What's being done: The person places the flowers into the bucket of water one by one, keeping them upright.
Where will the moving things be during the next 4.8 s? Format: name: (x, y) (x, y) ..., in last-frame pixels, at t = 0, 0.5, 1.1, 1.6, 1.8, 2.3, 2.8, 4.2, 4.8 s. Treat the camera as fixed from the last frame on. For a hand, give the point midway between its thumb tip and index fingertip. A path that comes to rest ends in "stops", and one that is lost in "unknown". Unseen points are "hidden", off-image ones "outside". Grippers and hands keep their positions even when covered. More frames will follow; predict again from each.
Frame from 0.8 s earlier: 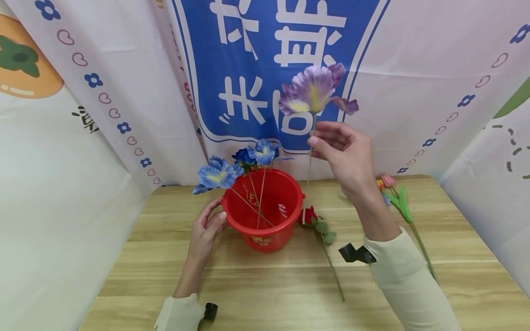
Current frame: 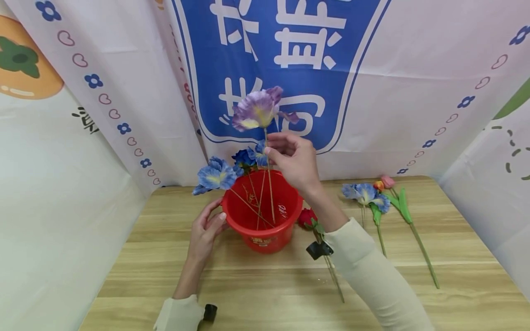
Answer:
purple iris flower: (262, 113) (243, 128) (233, 146) (234, 151) stops
right hand: (259, 144) (245, 155) (240, 170) (241, 176) (244, 177) (266, 176) (317, 181) (360, 207) (354, 217)

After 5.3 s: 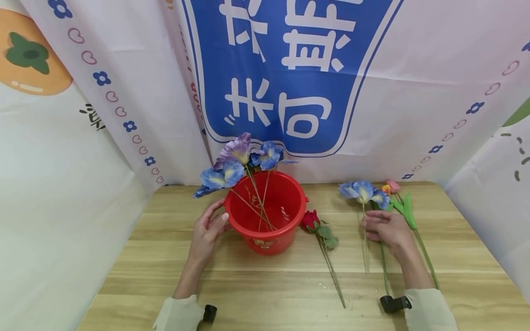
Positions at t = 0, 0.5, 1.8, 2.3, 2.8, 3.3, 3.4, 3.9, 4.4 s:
blue iris flower: (362, 194) (355, 164) (280, 117) (268, 131) (262, 143) stops
right hand: (356, 217) (345, 195) (276, 151) (265, 161) (257, 173) (256, 174) (257, 174) (270, 173) (305, 175)

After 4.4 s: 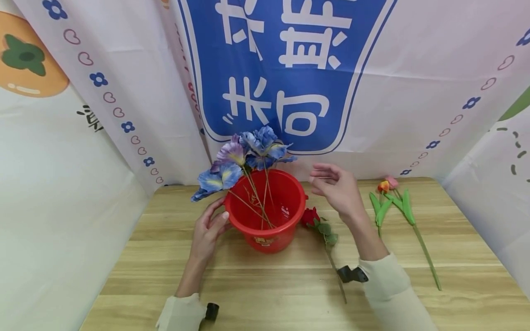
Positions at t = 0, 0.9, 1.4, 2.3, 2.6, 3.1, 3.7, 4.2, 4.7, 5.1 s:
yellow-orange tulip: (379, 220) (379, 220) (379, 220) (379, 220) (374, 221) (368, 220) (362, 205) (359, 194) (357, 180) (342, 164)
right hand: (304, 173) (366, 196) (381, 210) (374, 224) (371, 227) (368, 228) (360, 213) (356, 203) (348, 193) (332, 178)

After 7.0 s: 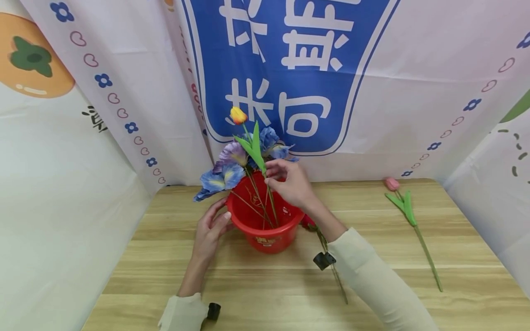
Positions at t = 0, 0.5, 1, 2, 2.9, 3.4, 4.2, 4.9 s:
yellow-orange tulip: (259, 161) (255, 169) (255, 173) (258, 181) stops
right hand: (257, 174) (254, 184) (254, 187) (283, 186) (330, 211) (328, 231) (321, 249) (322, 246)

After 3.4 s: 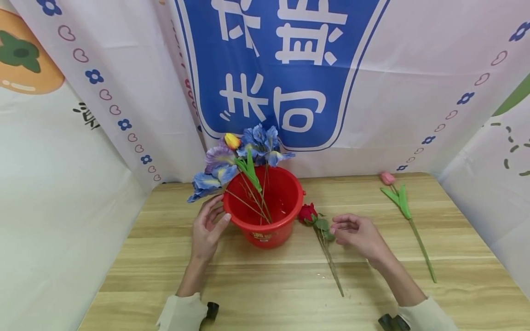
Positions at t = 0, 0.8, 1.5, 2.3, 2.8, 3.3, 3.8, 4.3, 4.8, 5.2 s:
red rose: (319, 229) (319, 229) (316, 225) (332, 169) (323, 142) (304, 135) (284, 148) (277, 154) (282, 183) (282, 183)
right hand: (324, 226) (317, 244) (318, 242) (324, 192) (311, 166) (294, 156) (277, 167) (274, 174) (295, 175) (326, 180)

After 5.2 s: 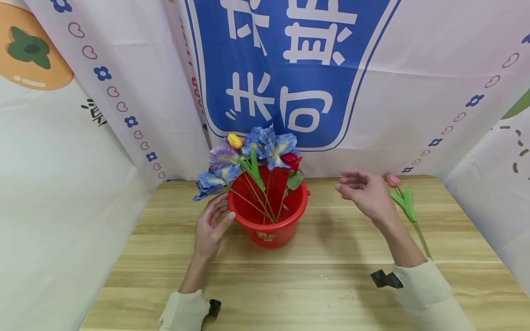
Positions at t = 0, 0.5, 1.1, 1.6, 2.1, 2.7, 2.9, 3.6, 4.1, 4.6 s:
pink tulip: (412, 215) (412, 215) (412, 215) (412, 215) (412, 215) (407, 213) (408, 208) (386, 186) (359, 171) (339, 157)
right hand: (331, 180) (370, 190) (400, 200) (412, 207) (408, 214) (400, 214) (397, 209) (379, 191) (350, 178) (330, 164)

